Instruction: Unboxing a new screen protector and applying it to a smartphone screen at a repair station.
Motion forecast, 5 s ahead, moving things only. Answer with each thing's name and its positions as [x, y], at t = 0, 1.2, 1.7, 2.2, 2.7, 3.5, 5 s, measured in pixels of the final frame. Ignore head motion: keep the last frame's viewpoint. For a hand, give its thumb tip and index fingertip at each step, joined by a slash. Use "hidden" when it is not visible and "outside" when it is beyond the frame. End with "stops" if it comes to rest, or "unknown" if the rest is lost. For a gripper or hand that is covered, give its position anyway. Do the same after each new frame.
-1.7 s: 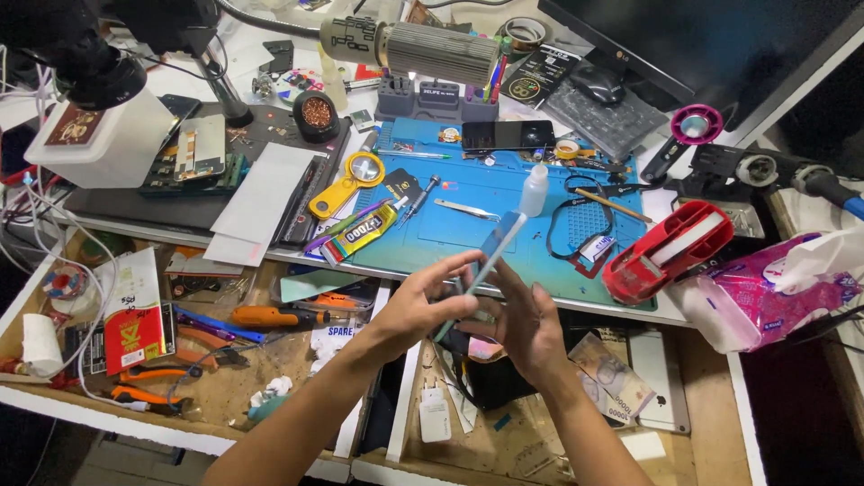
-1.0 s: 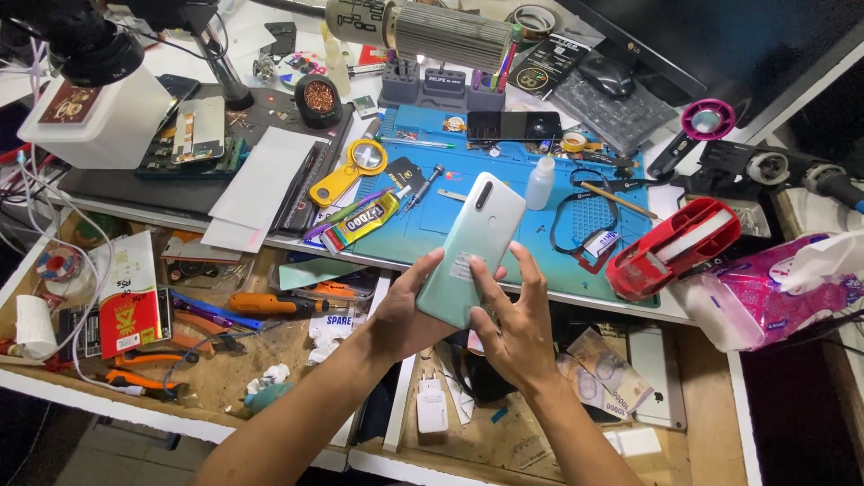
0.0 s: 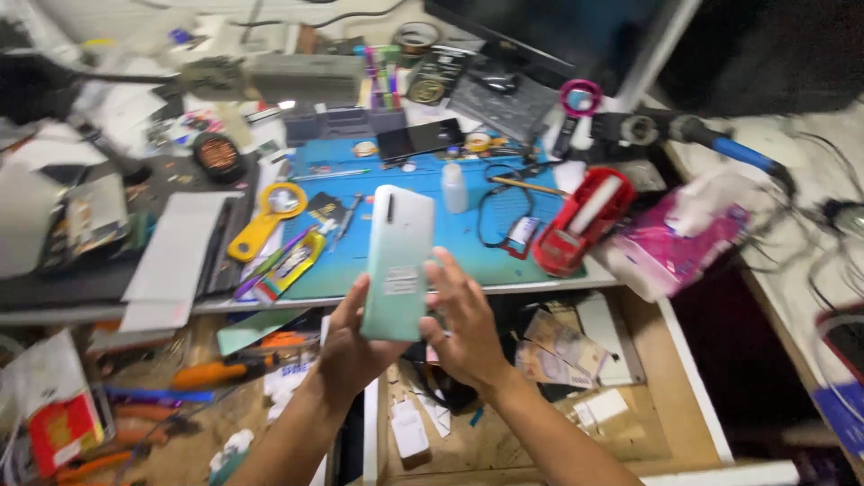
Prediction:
mint green smartphone: [398, 263] [433, 280] [423, 294] [419, 305] [423, 294] [422, 299] [416, 309]
left hand: [363, 278]/[415, 264] [409, 283]/[425, 289] [414, 310]/[428, 268] [427, 317]/[430, 312] [399, 315]/[408, 318] [403, 319]/[409, 315] [364, 360]/[342, 278]
right hand: [423, 326]/[427, 269] [427, 301]/[418, 282] [422, 312]/[413, 296] [423, 322]/[411, 305] [408, 318]/[417, 314] [410, 314]/[417, 316] [416, 316]/[413, 314]

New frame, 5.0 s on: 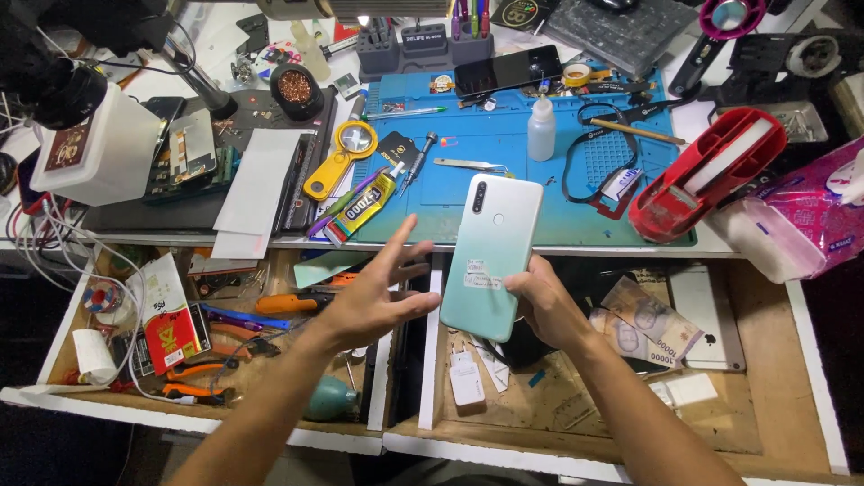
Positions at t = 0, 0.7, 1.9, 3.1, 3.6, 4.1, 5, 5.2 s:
mint green smartphone: [491, 257] [479, 263] [491, 257] [509, 227] [511, 225] [483, 219] [511, 220] [515, 219]
left hand: [432, 303]/[415, 216] [500, 277]/[489, 244] [479, 268]/[488, 235] [476, 269]/[517, 181] [476, 262]/[516, 192] [458, 228]/[498, 207] [518, 256]/[498, 179] [522, 252]/[498, 174]
right hand: [491, 264]/[488, 262] [483, 276]/[472, 269] [486, 258]/[477, 258] [496, 246]/[470, 259] [499, 240]/[477, 260] [528, 219]/[535, 213] [537, 205]/[540, 196] [538, 213]/[542, 204]

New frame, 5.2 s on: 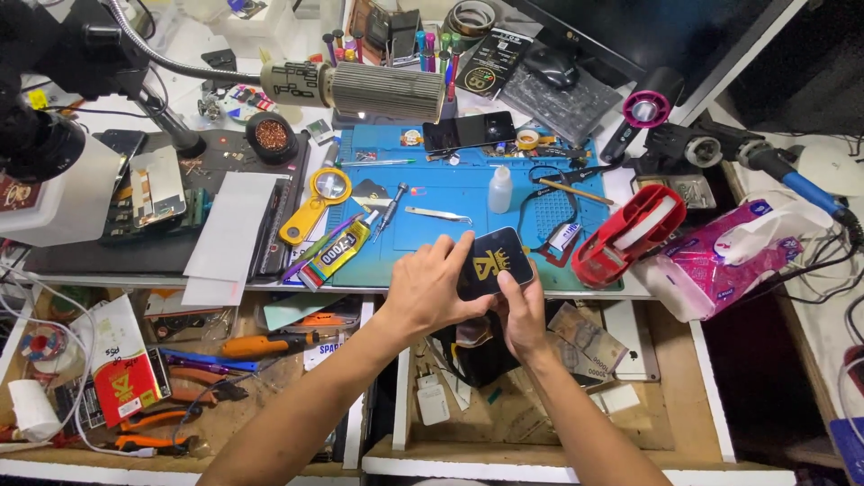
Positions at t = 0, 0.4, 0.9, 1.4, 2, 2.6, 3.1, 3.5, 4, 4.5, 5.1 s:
mint green smartphone: [482, 269] [492, 267] [487, 267] [461, 261] [457, 258] [453, 266] stops
left hand: [492, 303]/[470, 234] [494, 300]/[481, 217] [491, 300]/[476, 229] [458, 302]/[455, 236] [446, 292]/[457, 226] [142, 394]/outside [277, 290]/[201, 269] [242, 315]/[284, 300] [437, 411]/[463, 384] [436, 391]/[454, 361] [398, 346]/[394, 313]
right hand: [503, 267]/[506, 259] [514, 267]/[519, 251] [511, 268]/[517, 258] [519, 260]/[525, 234] [534, 265]/[552, 229] [543, 269]/[562, 233] [540, 277]/[550, 239] [542, 266]/[541, 233] [549, 265]/[540, 241] [541, 274]/[528, 251] [512, 318]/[500, 295]

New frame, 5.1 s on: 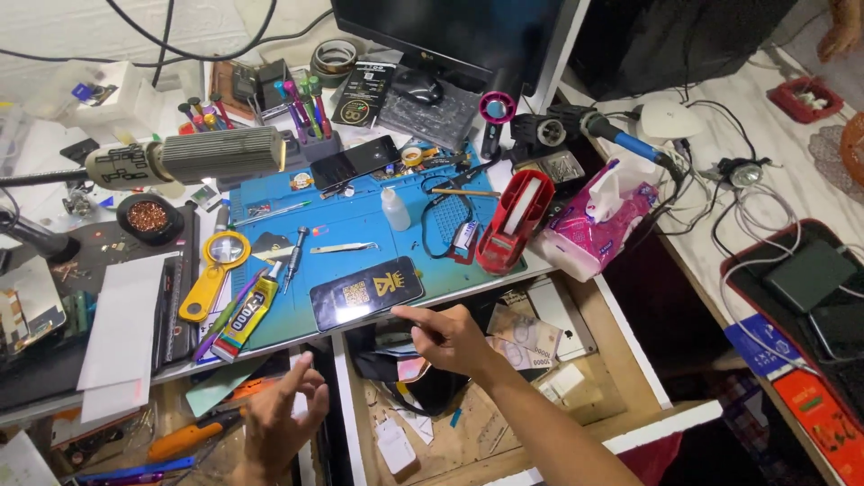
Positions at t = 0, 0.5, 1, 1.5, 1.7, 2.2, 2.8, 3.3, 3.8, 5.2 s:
white paper sleeves: [126, 337] [126, 337] [126, 337] [126, 337] [126, 337] [126, 337] [126, 337] [126, 337] [126, 337] outside
small dark blue tool: hidden hidden hidden hidden hidden hidden hidden [348, 383] [332, 373] hidden
left hand: [323, 389]/[308, 358] outside/[433, 471] [521, 280]/[489, 225] [527, 274]/[500, 257] [534, 266]/[507, 253] [456, 209]/[460, 193] [448, 178]/[456, 174] [349, 390]/[351, 364] [304, 386]/[304, 366] outside
right hand: [418, 329]/[399, 310] [564, 263]/[564, 247] [500, 298]/[509, 276] [521, 294]/[528, 269] [523, 283]/[536, 255] [514, 307]/[520, 276] [504, 320]/[501, 293] [489, 316]/[493, 279] [425, 228]/[417, 199] unknown

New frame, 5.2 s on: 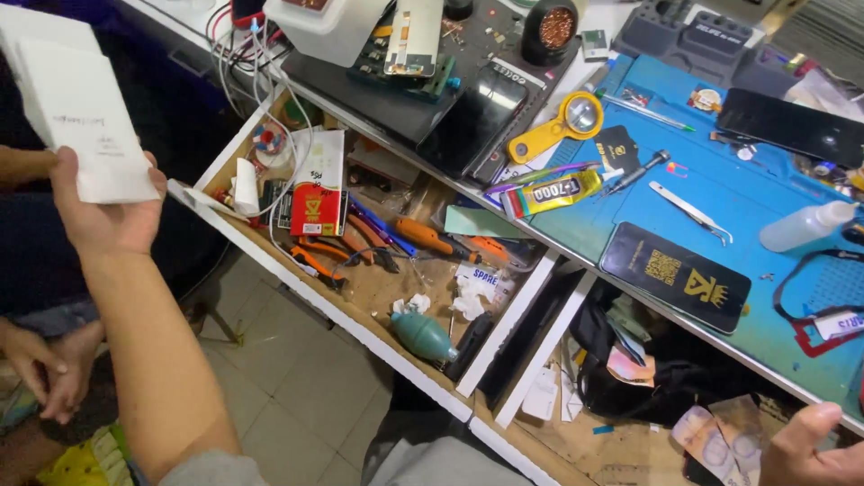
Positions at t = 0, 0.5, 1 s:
white paper sleeves: [78, 111] [48, 118] [93, 169]
left hand: [66, 152]/[99, 127] [45, 156]/[62, 131] [59, 185]/[72, 158]

